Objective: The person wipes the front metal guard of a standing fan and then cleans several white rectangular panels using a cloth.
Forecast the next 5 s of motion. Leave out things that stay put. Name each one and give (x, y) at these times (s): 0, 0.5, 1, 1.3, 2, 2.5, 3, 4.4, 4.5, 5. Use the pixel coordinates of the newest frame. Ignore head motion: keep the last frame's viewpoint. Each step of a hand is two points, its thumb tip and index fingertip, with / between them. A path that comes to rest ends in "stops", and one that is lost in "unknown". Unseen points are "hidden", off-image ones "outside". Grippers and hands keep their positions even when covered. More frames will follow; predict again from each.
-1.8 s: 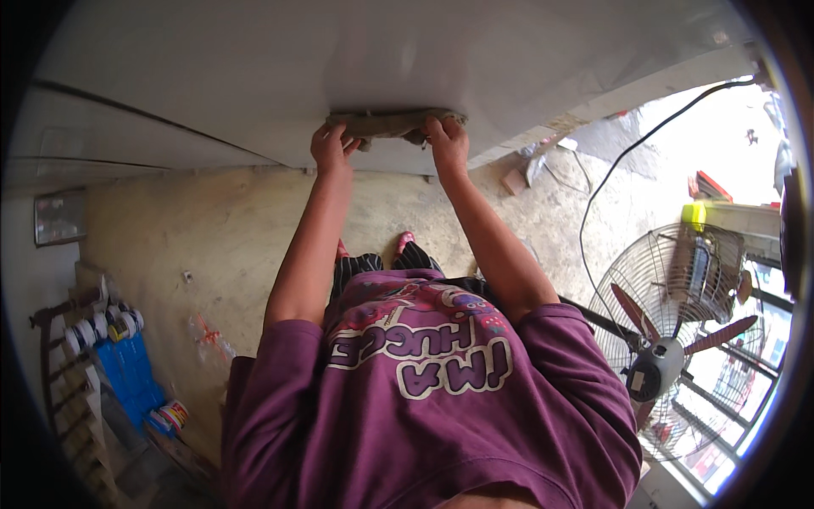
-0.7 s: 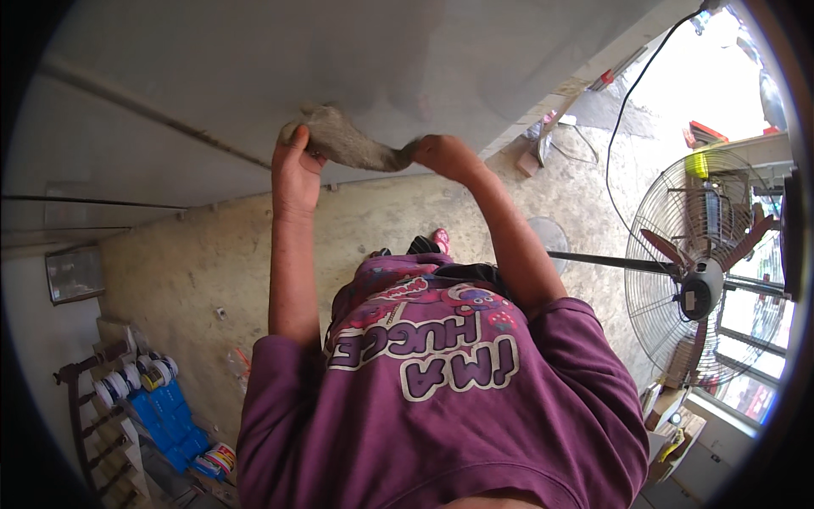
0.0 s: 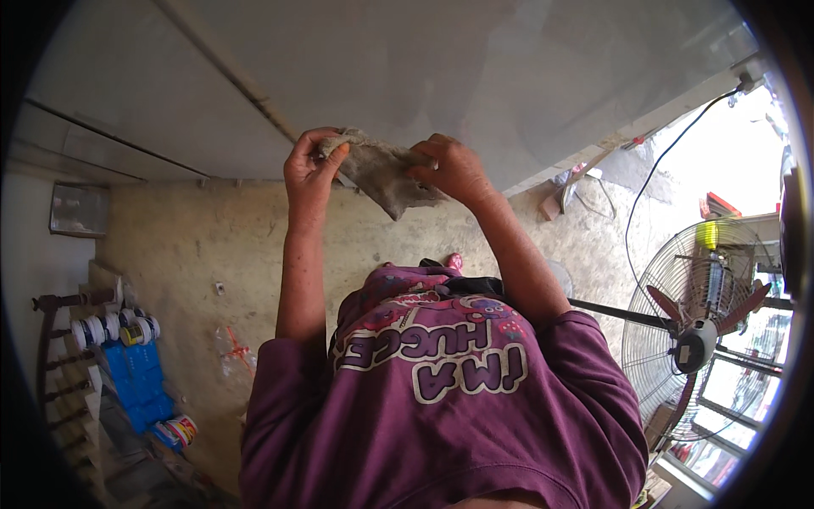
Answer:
gray-brown cleaning cloth: (384, 172) (404, 177) (485, 245) (527, 287) (574, 378) (550, 406) (511, 420) outside outside outside
left hand: (344, 144)/(338, 137) (350, 150)/(371, 144) (458, 227)/(462, 224) (526, 269)/(525, 263) (582, 351)/(582, 347) (565, 384)/(573, 370) (526, 396)/(538, 402) outside outside outside
right hand: (413, 170)/(417, 155) (425, 185)/(431, 176) (524, 232)/(526, 226) (552, 280)/(554, 274) (572, 407)/(585, 394) (540, 432)/(540, 428) (476, 435)/(483, 440) outside outside outside

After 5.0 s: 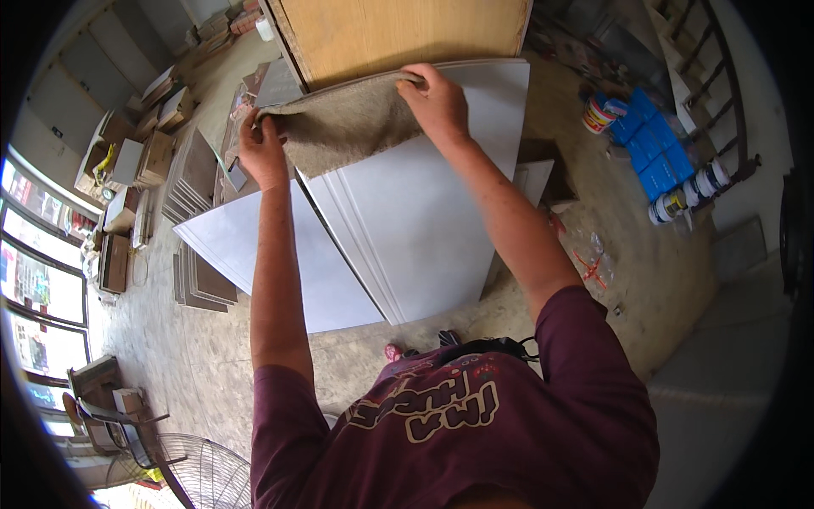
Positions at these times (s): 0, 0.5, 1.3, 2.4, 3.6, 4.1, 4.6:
gray-brown cleaning cloth: (346, 123) (357, 116) (471, 91) (368, 136) (465, 183) (418, 201) (393, 233)
left hand: (273, 118)/(262, 109) (349, 133)/(313, 110) (467, 120)/(454, 86) (365, 153)/(331, 132) (464, 213)/(457, 185) (413, 228)/(400, 205) (394, 255)/(368, 241)
right hand: (402, 87)/(411, 73) (381, 133)/(375, 100) (493, 115)/(506, 81) (393, 135)/(381, 106) (485, 188)/(498, 162) (442, 211)/(450, 188) (415, 239)/(409, 220)

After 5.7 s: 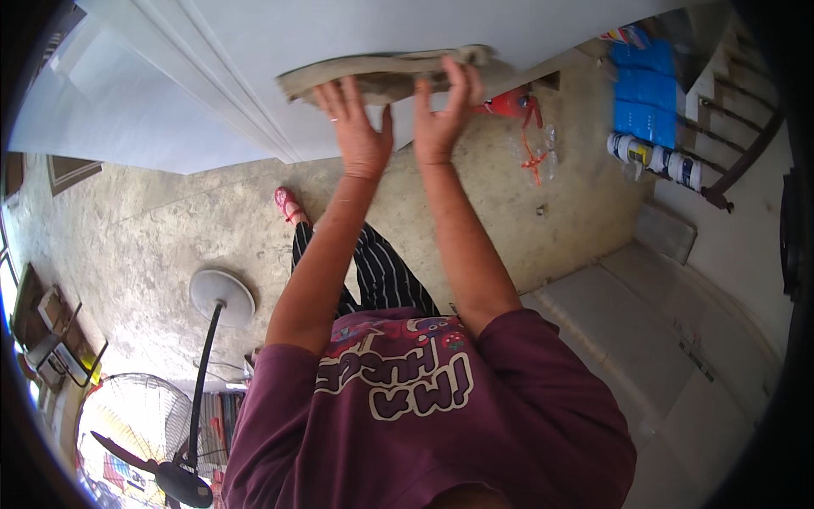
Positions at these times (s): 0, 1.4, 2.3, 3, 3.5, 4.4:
gray-brown cleaning cloth: (385, 73) (293, 122) (335, 129) (230, 218) (154, 209) (70, 80)
left hand: (387, 107)/(345, 73) (276, 114)/(247, 122) (320, 135)/(313, 126) (208, 209)/(199, 196) (143, 208)/(130, 201) (57, 95)/(49, 100)
right hand: (425, 84)/(449, 62) (314, 121)/(320, 116) (352, 133)/(359, 123) (241, 199)/(248, 184) (159, 196)/(162, 179) unknown

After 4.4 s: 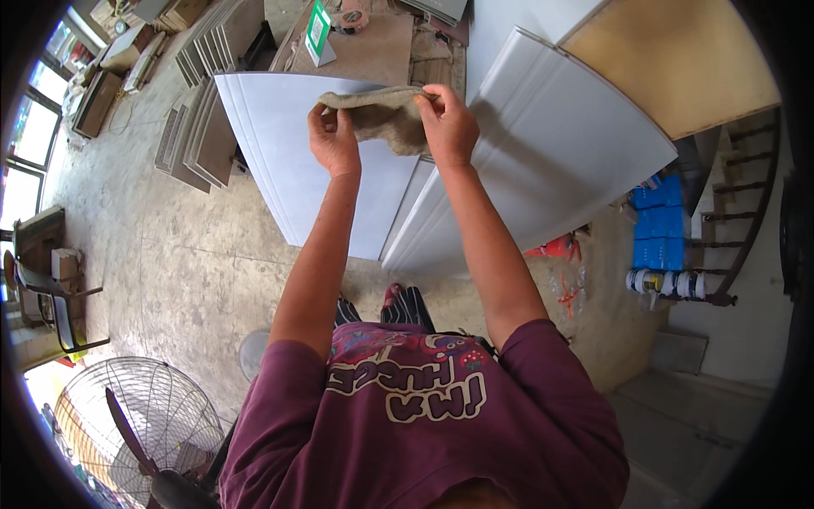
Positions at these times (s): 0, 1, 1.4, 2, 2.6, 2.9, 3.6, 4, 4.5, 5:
gray-brown cleaning cloth: (382, 115) (270, 92) (310, 112) (359, 136) (296, 139) (299, 158) (355, 189) (308, 187) (314, 209) (360, 228)
left hand: (347, 109)/(326, 101) (279, 97)/(241, 88) (327, 118)/(288, 104) (384, 154)/(364, 133) (310, 139)/(278, 127) (308, 160)/(277, 153) (366, 202)/(343, 184) (311, 191)/(288, 184) (309, 203)/(294, 203) (353, 221)/(353, 226)
right hand: (421, 100)/(427, 92) (303, 127)/(290, 109) (342, 149)/(338, 115) (397, 176)/(407, 150) (332, 164)/(326, 135) (329, 181)/(326, 157) (377, 204)/(393, 195) (328, 202)/(330, 187) (328, 222)/(332, 209) (379, 230)/(384, 230)

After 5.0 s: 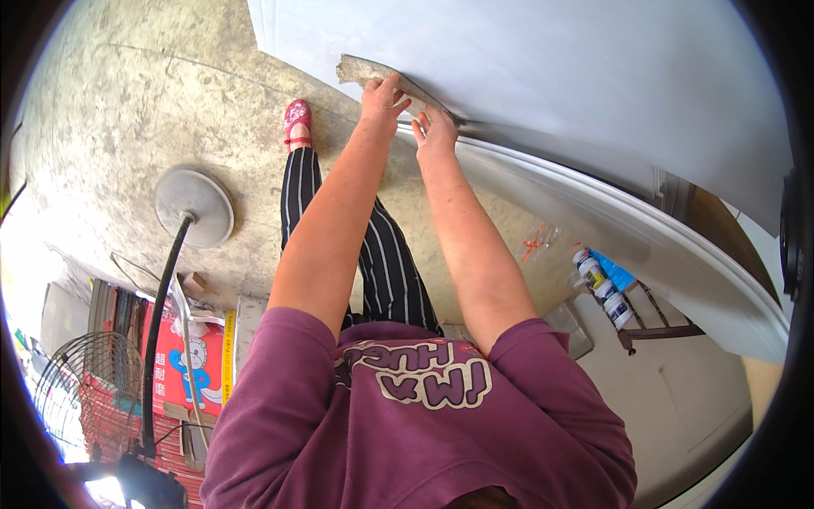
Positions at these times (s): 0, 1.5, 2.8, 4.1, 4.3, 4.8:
gray-brown cleaning cloth: (397, 84) (352, 208) (74, 151) hidden hidden hidden
left hand: (395, 73)/(387, 75) (386, 281)/(377, 273) (69, 285)/(66, 251) unknown
right hand: (426, 104)/(430, 103) (406, 216)/(411, 182) (109, 95)/(112, 68) unknown

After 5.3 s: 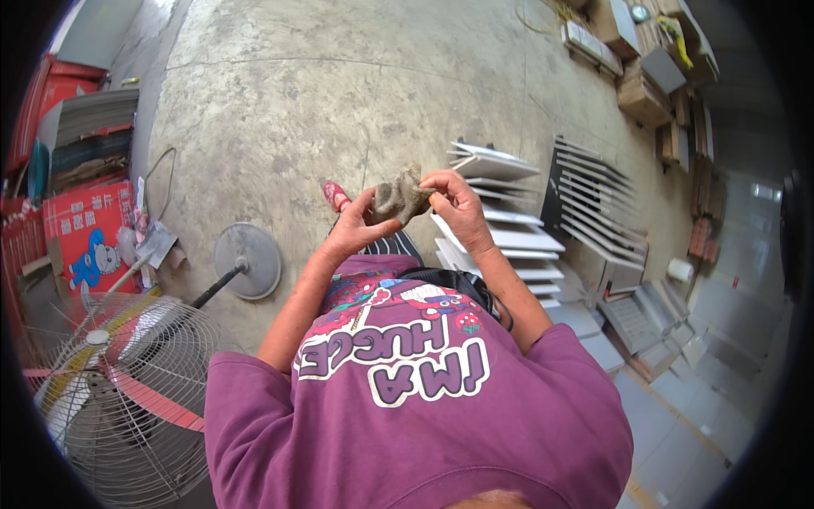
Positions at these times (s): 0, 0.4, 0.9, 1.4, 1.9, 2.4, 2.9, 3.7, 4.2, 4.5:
gray-brown cleaning cloth: (402, 197) (336, 137) (262, 88) (225, 98) (208, 117) (181, 160) (169, 189) (144, 259) (107, 375) (112, 437)
left hand: (395, 224)/(389, 194) (344, 179)/(334, 162) (282, 144)/(277, 136) (241, 145)/(240, 148) (207, 189)/(218, 177) (208, 214)/(208, 216) (226, 206)/(215, 219) (214, 286)/(213, 298) (227, 423)/(229, 439) (245, 471)/(258, 474)
right hand: (431, 195)/(424, 187) (355, 118)/(343, 112) (259, 36)/(246, 36) (215, 30)/(204, 35) (180, 54)/(173, 62) (148, 103)/(146, 113) (132, 151)/(125, 169) (97, 235)/(94, 242) (45, 347)/(40, 357) unknown

